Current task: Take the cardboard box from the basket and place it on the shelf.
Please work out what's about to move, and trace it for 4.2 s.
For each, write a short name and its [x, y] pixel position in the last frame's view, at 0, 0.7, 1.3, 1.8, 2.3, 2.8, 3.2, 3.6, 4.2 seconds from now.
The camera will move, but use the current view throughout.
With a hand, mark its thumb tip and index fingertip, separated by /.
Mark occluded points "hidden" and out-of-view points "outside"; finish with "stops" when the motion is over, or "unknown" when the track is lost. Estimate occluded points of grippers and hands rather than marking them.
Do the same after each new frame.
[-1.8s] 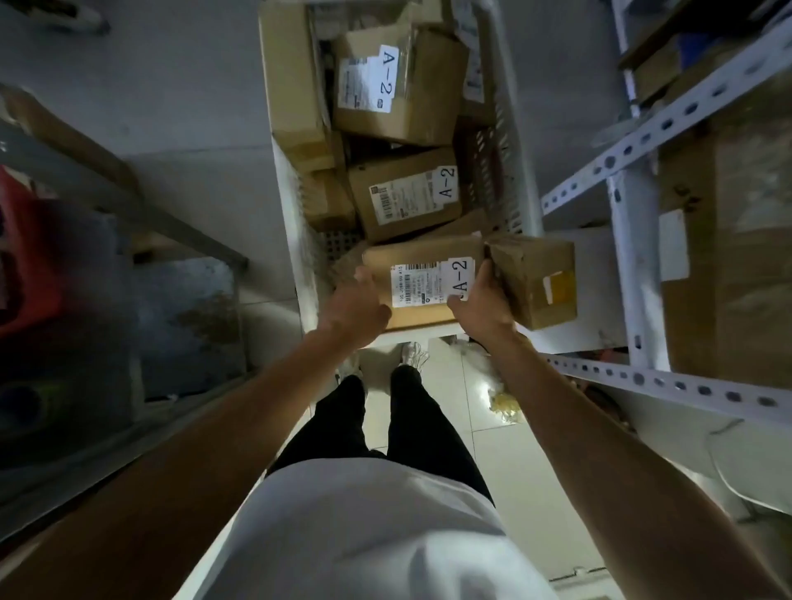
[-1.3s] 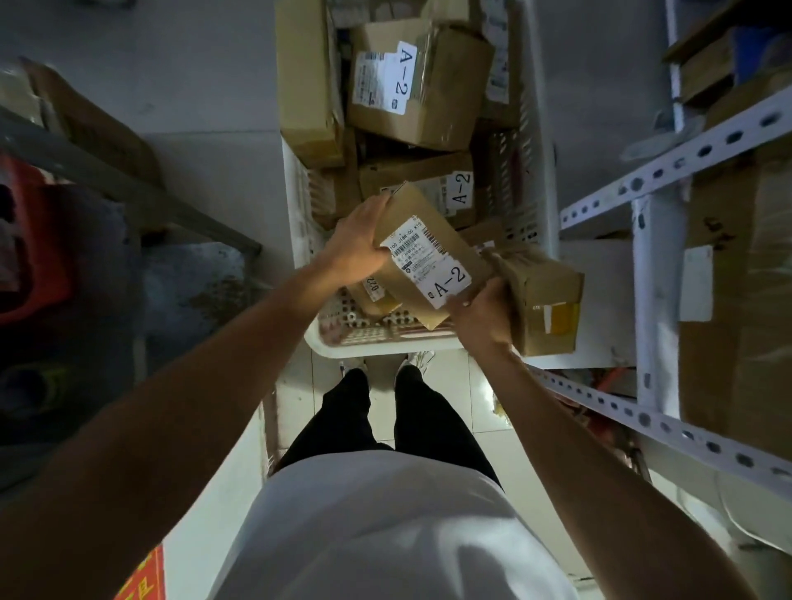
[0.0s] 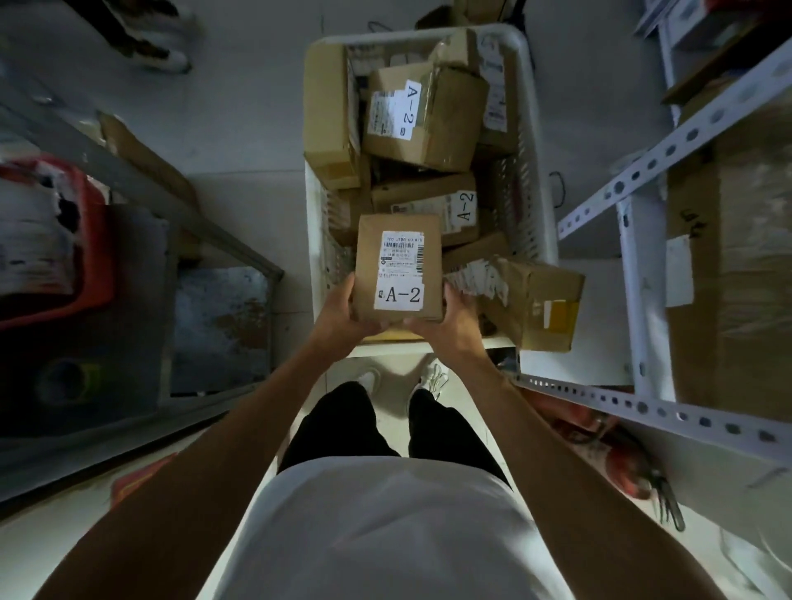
cardboard box with barcode label, A-2 at the bottom: [398, 268] [437, 345] outside outside outside outside outside outside outside
left hand: [389, 327]/[372, 282] [374, 413]/[392, 331] outside outside outside outside outside outside outside
right hand: [400, 322]/[433, 281] [377, 420]/[459, 379] outside outside outside outside outside outside outside

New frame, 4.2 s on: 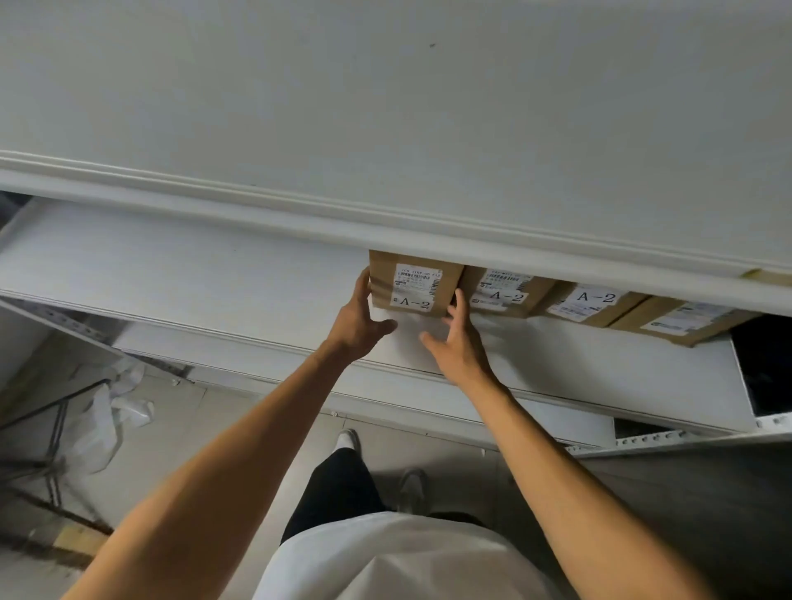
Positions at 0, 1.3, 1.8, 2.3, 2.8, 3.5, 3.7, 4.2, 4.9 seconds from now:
left hand: [393, 328]/[373, 270] [291, 439]/[268, 403] outside outside unknown
right hand: [423, 334]/[460, 289] [339, 408]/[321, 371] outside outside unknown

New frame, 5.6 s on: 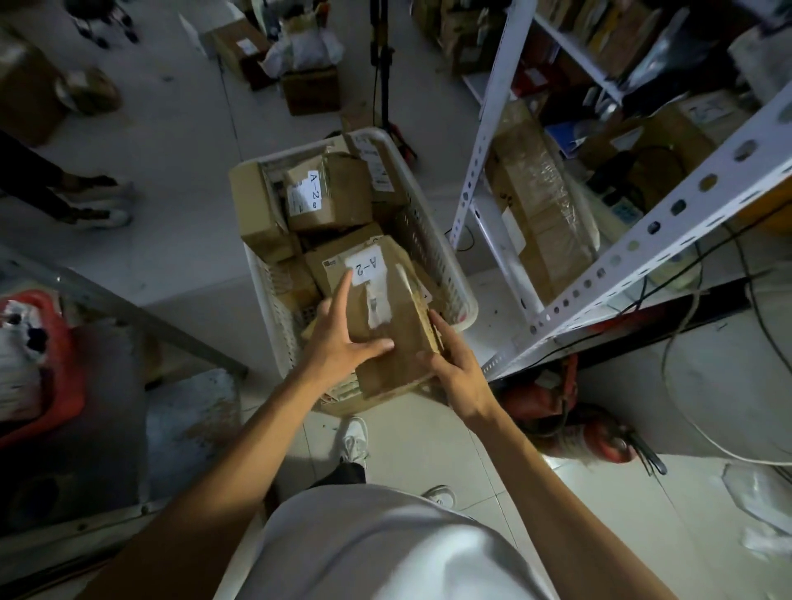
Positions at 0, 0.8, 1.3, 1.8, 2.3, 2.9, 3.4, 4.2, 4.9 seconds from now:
yellow-taped cardboard box with torn A-2 label: [381, 315] [405, 330] [440, 349] [475, 405] outside outside outside outside outside
left hand: [393, 341]/[349, 267] [378, 328]/[358, 310] [418, 422]/[394, 346] [423, 454]/[440, 387] [580, 590]/[641, 535] outside outside outside outside
right hand: [415, 356]/[425, 309] [420, 381]/[443, 328] [437, 400]/[473, 349] [454, 459]/[504, 425] outside outside outside outside outside

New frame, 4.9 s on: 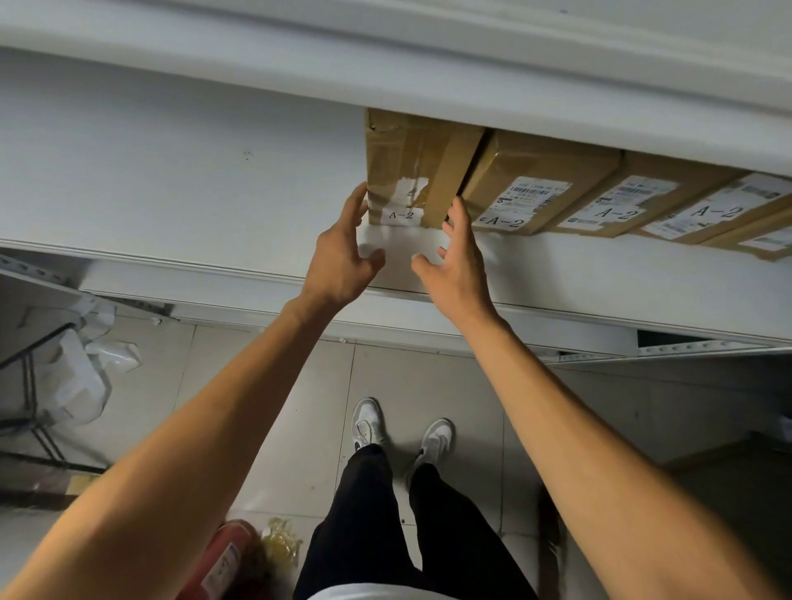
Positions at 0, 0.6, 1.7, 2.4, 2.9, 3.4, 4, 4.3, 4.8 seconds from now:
left hand: [380, 252]/[365, 183] [377, 262]/[345, 200] outside outside outside outside outside outside unknown
right hand: [417, 256]/[458, 201] [450, 272]/[452, 229] [356, 599]/[294, 567] outside outside outside outside outside unknown

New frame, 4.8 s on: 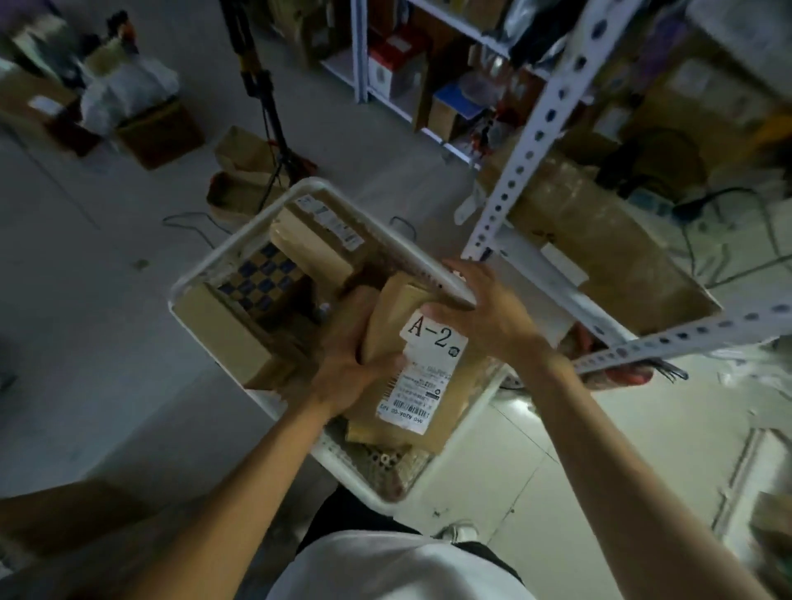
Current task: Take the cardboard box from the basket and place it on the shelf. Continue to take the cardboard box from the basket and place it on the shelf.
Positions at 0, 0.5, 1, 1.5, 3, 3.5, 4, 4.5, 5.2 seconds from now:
wide cardboard box with A-2 at the top of its label: [418, 367] [628, 519] outside outside outside outside outside outside hidden
left hand: [411, 362]/[392, 310] [630, 523]/[611, 486] outside outside outside outside outside outside unknown
right hand: [424, 306]/[443, 259] [652, 552]/[682, 498] outside outside outside outside outside outside unknown

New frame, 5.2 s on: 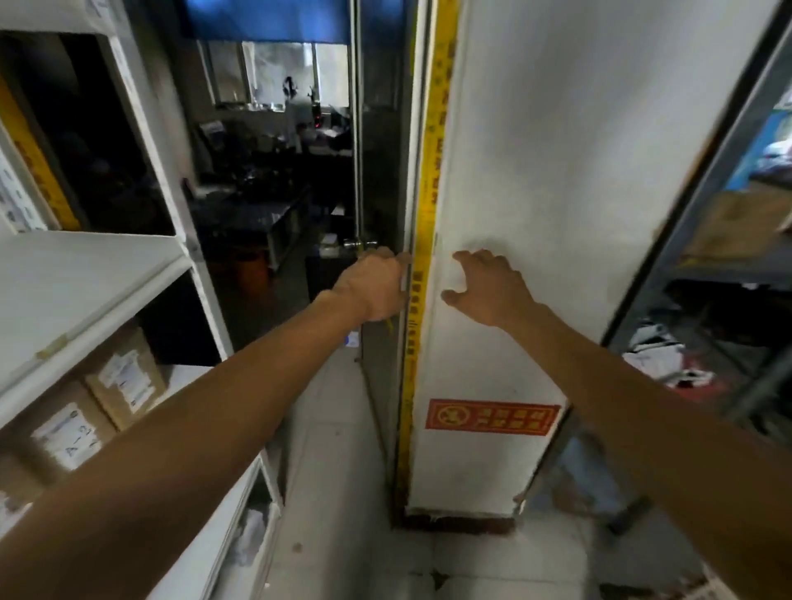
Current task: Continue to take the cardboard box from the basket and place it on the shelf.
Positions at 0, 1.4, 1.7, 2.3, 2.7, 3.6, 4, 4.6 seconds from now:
left hand: [406, 295]/[405, 259] outside outside outside outside outside outside [630, 590]/outside
right hand: [442, 292]/[458, 255] outside outside outside outside outside outside outside

